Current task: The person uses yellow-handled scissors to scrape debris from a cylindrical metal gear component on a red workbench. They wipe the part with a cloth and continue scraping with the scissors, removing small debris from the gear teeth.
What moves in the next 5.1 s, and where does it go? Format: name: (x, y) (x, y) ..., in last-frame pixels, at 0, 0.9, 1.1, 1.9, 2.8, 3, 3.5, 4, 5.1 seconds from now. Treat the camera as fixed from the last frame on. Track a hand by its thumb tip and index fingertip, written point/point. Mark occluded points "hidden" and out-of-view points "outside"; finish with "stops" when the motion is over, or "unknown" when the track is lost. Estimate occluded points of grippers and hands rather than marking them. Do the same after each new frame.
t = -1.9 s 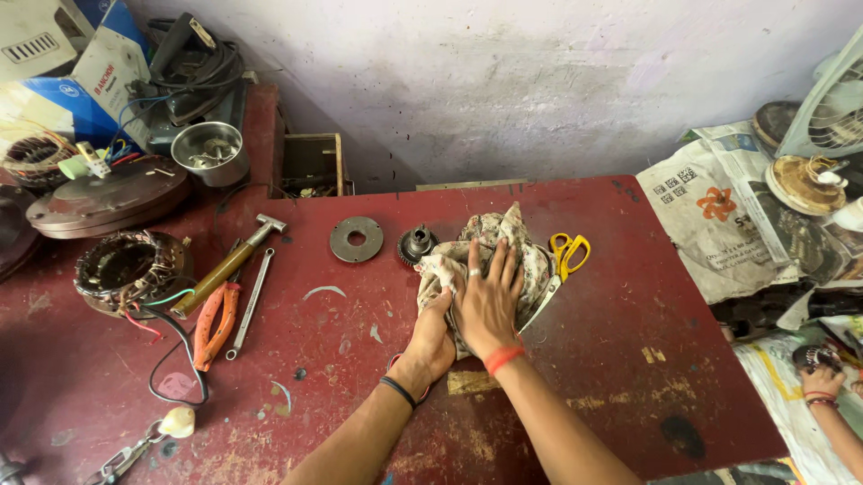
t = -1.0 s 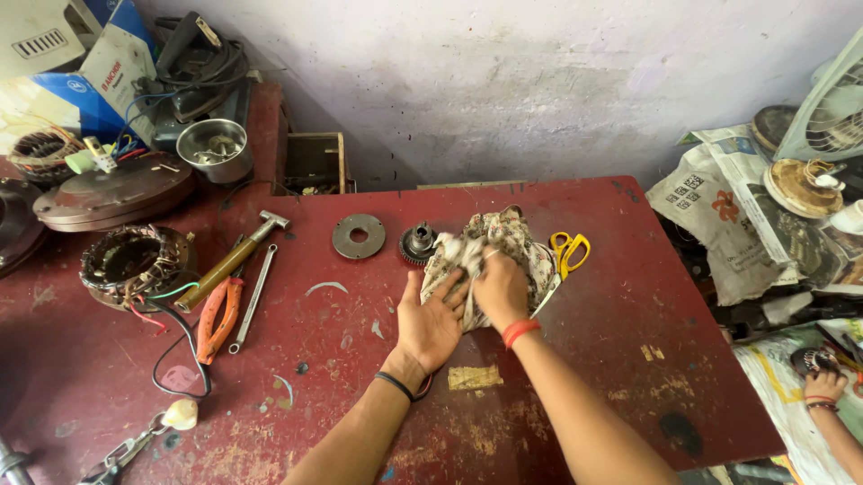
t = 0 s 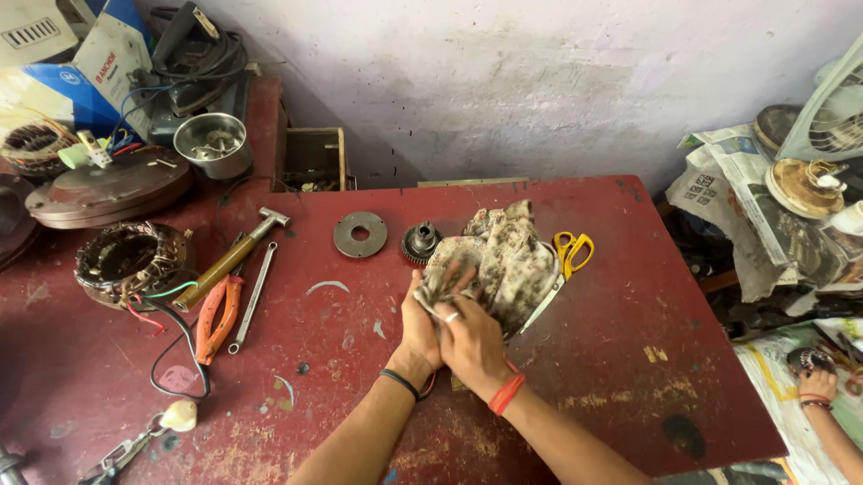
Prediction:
floral cloth rag: (496, 264) (502, 256) (518, 288) (608, 404) (600, 377) stops
yellow-handled scissors: (562, 275) (562, 275) (562, 275) (562, 275) (583, 249) (549, 273) (529, 313) (525, 302) (546, 327)
dark metal gear with cylindrical hub: (422, 242) (422, 242) (422, 242) (422, 242) (431, 261) (435, 258) (439, 260) (441, 261) (452, 272)
left hand: (415, 273)/(457, 259) (439, 274)/(465, 269) (451, 283)/(481, 288) (437, 280)/(394, 228) (439, 284)/(417, 245) (437, 283)/(422, 239) (437, 285)/(428, 238) (445, 284)/(430, 238) (458, 302)/(441, 259)
right hand: (447, 312)/(441, 307) (468, 291)/(470, 276) (490, 338)/(490, 323) (595, 316)/(605, 311) (554, 247)/(561, 248) (521, 270)/(524, 265) (523, 313)/(503, 320) (459, 301)/(468, 286) (485, 285)/(487, 272)

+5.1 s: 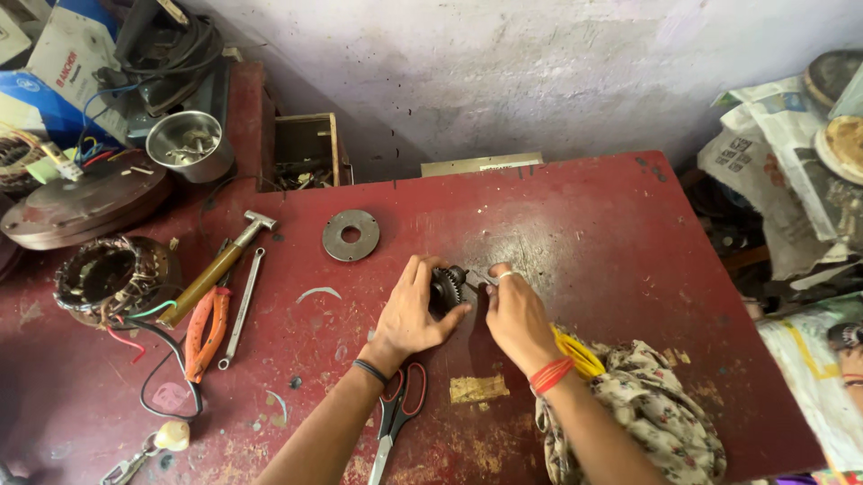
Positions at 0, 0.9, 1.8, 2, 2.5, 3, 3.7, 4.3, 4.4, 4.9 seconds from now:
yellow-handled scissors: (556, 339) (533, 328) (498, 320) (498, 317) (488, 320) (492, 324) (492, 328) (500, 333) (508, 341) (718, 334)
dark metal gear with cylindrical hub: (449, 284) (449, 279) (447, 280) (447, 282) (442, 281) (446, 283) (450, 289) (449, 290) (448, 287) (446, 301)
left hand: (461, 307)/(441, 262) (443, 263)/(439, 270) (439, 267)/(434, 272) (439, 270)/(434, 273) (426, 273)/(424, 280) (432, 278)/(427, 282) (436, 280)/(430, 282) (441, 283)/(432, 277) (448, 284)/(433, 272) (456, 279)/(448, 268)
right hand: (491, 284)/(494, 269) (491, 267)/(477, 260) (471, 296)/(473, 280) (474, 290)/(475, 276) (458, 296)/(458, 287) (462, 299)/(464, 295) (465, 300)/(462, 299) (475, 306)/(471, 301) (482, 302)/(480, 293) (750, 263)/(771, 232)

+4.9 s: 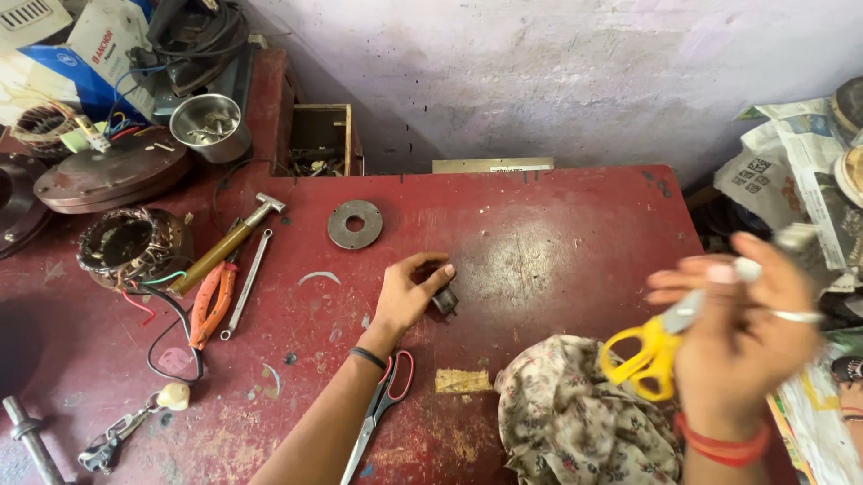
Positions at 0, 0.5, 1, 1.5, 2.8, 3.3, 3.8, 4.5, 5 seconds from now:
yellow-handled scissors: (667, 326) (600, 279) (534, 338) (502, 332) (519, 294) (524, 289) (514, 315) (498, 335) (490, 315)
dark metal gear with cylindrical hub: (440, 291) (423, 288) (403, 288) (390, 279) (405, 293) (397, 288) (407, 275) (417, 289) (404, 268)
left hand: (451, 271)/(445, 260) (411, 279)/(421, 270) (382, 273)/(390, 258) (367, 272)/(371, 256) (421, 316)/(389, 262) (411, 310)/(383, 269) (409, 294)/(403, 245) (428, 313)/(413, 268) (422, 285)/(407, 252)
right hand: (721, 269)/(744, 242) (685, 252)/(705, 240) (459, 308)/(458, 302) (438, 301)/(440, 291) (455, 283)/(450, 282) (460, 279)/(455, 277) (457, 283)/(452, 277) (444, 293)/(450, 283) (435, 270)/(432, 272)

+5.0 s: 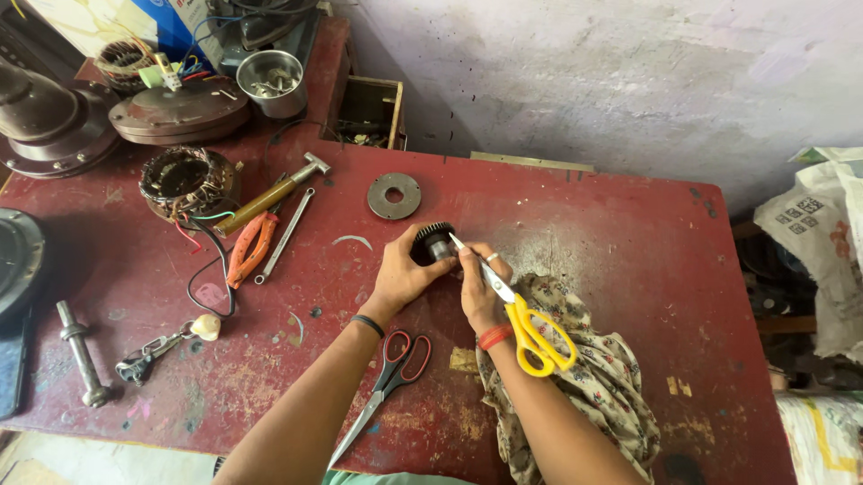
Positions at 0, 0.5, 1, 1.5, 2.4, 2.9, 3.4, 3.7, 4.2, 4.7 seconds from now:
yellow-handled scissors: (514, 303) (509, 291) (506, 297) (497, 306) (513, 287) (500, 278) (506, 278) (518, 274) (527, 292) (500, 290)
left hand: (452, 263)/(441, 230) (450, 263)/(443, 232) (450, 264)/(442, 233) (451, 263)/(446, 232) (447, 257)/(417, 217) (439, 253)/(413, 211) (437, 254)/(414, 213) (440, 259)/(417, 215) (442, 257)/(422, 219) (445, 246)/(432, 213)
right hand: (466, 251)/(462, 254) (459, 247)/(458, 245) (455, 249)/(456, 245) (456, 251)/(458, 248) (464, 246)/(465, 245) (454, 248)/(458, 246) (451, 250)/(455, 250) (461, 248)/(461, 249) (473, 247)/(474, 246) (462, 242)/(465, 234)

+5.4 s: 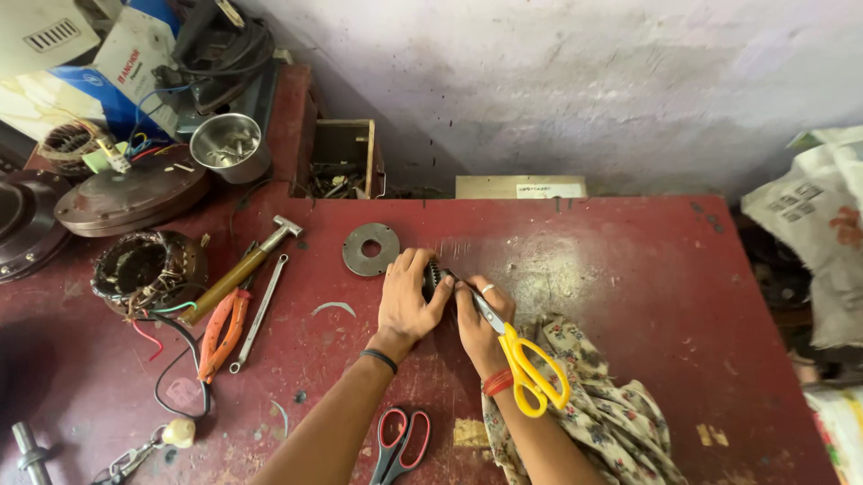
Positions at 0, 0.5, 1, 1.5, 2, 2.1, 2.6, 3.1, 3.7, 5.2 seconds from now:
yellow-handled scissors: (507, 335) (489, 348) (490, 354) (489, 346) (496, 338) (501, 364) (508, 348) (499, 350) (499, 346) (491, 368)
dark metal gear with cylindrical hub: (436, 280) (448, 270) (454, 274) (454, 269) (457, 269) (455, 281) stops
left hand: (447, 280)/(434, 262) (446, 256)/(442, 256) (452, 260)/(445, 262) stops

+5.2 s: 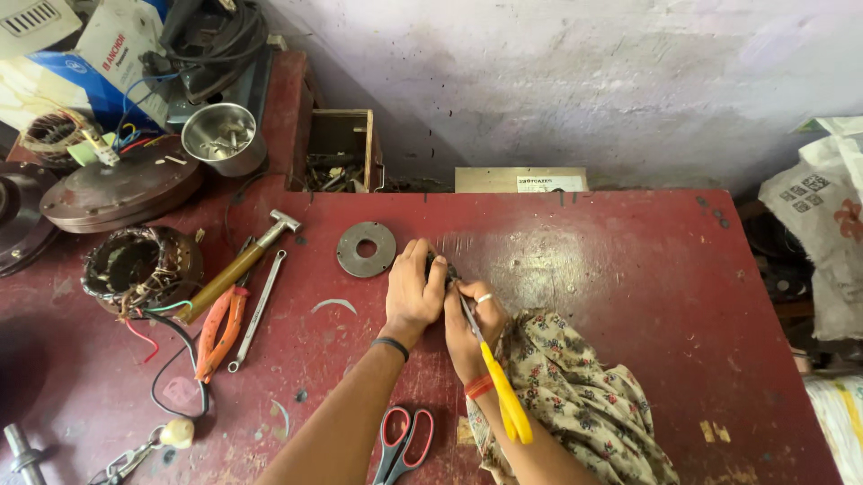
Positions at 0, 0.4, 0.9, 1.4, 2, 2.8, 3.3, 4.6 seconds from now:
yellow-handled scissors: (485, 352) (488, 341) (489, 349) (500, 338) (530, 275) (537, 273) (532, 281) (517, 298)
left hand: (441, 255)/(434, 256) (442, 259)/(435, 259) (443, 259)/(437, 259) (443, 259)/(437, 261) (444, 251)/(436, 253) (437, 251)/(432, 249) (444, 256)/(433, 248) (439, 285)/(431, 243)
right hand: (458, 278)/(463, 286) (456, 281)/(461, 288) (454, 278)/(461, 289) (459, 277)/(464, 285) (463, 258)/(467, 263) (464, 257)/(464, 254) (462, 265)/(460, 256) (454, 267)/(455, 260)

